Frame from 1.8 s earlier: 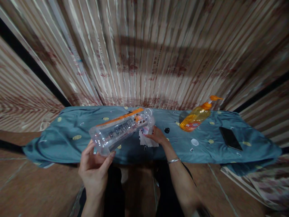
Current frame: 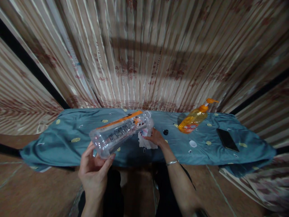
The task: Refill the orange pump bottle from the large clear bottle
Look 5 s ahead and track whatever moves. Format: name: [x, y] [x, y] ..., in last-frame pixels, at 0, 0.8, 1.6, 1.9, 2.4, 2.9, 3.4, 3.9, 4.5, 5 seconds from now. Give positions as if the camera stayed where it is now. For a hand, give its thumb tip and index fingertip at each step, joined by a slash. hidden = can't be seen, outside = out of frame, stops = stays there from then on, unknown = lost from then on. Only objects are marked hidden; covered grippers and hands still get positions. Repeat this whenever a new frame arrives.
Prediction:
left hand: [114, 152]/[96, 145] [115, 153]/[95, 146] [114, 152]/[96, 147] [115, 152]/[95, 147] [114, 152]/[94, 146] [113, 151]/[93, 144] [112, 152]/[93, 144] [110, 152]/[94, 144] [109, 150]/[94, 145] [107, 151]/[92, 146]

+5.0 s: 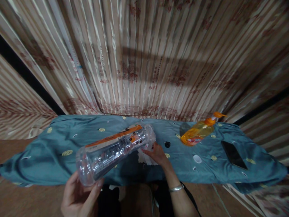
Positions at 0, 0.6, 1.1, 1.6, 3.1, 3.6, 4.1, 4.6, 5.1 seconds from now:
left hand: [101, 176]/[84, 168] [101, 174]/[85, 168] [101, 175]/[85, 168] [104, 175]/[87, 168] [105, 174]/[88, 166] [105, 174]/[89, 166] [104, 174]/[88, 164] [104, 174]/[89, 165] [105, 172]/[92, 166]

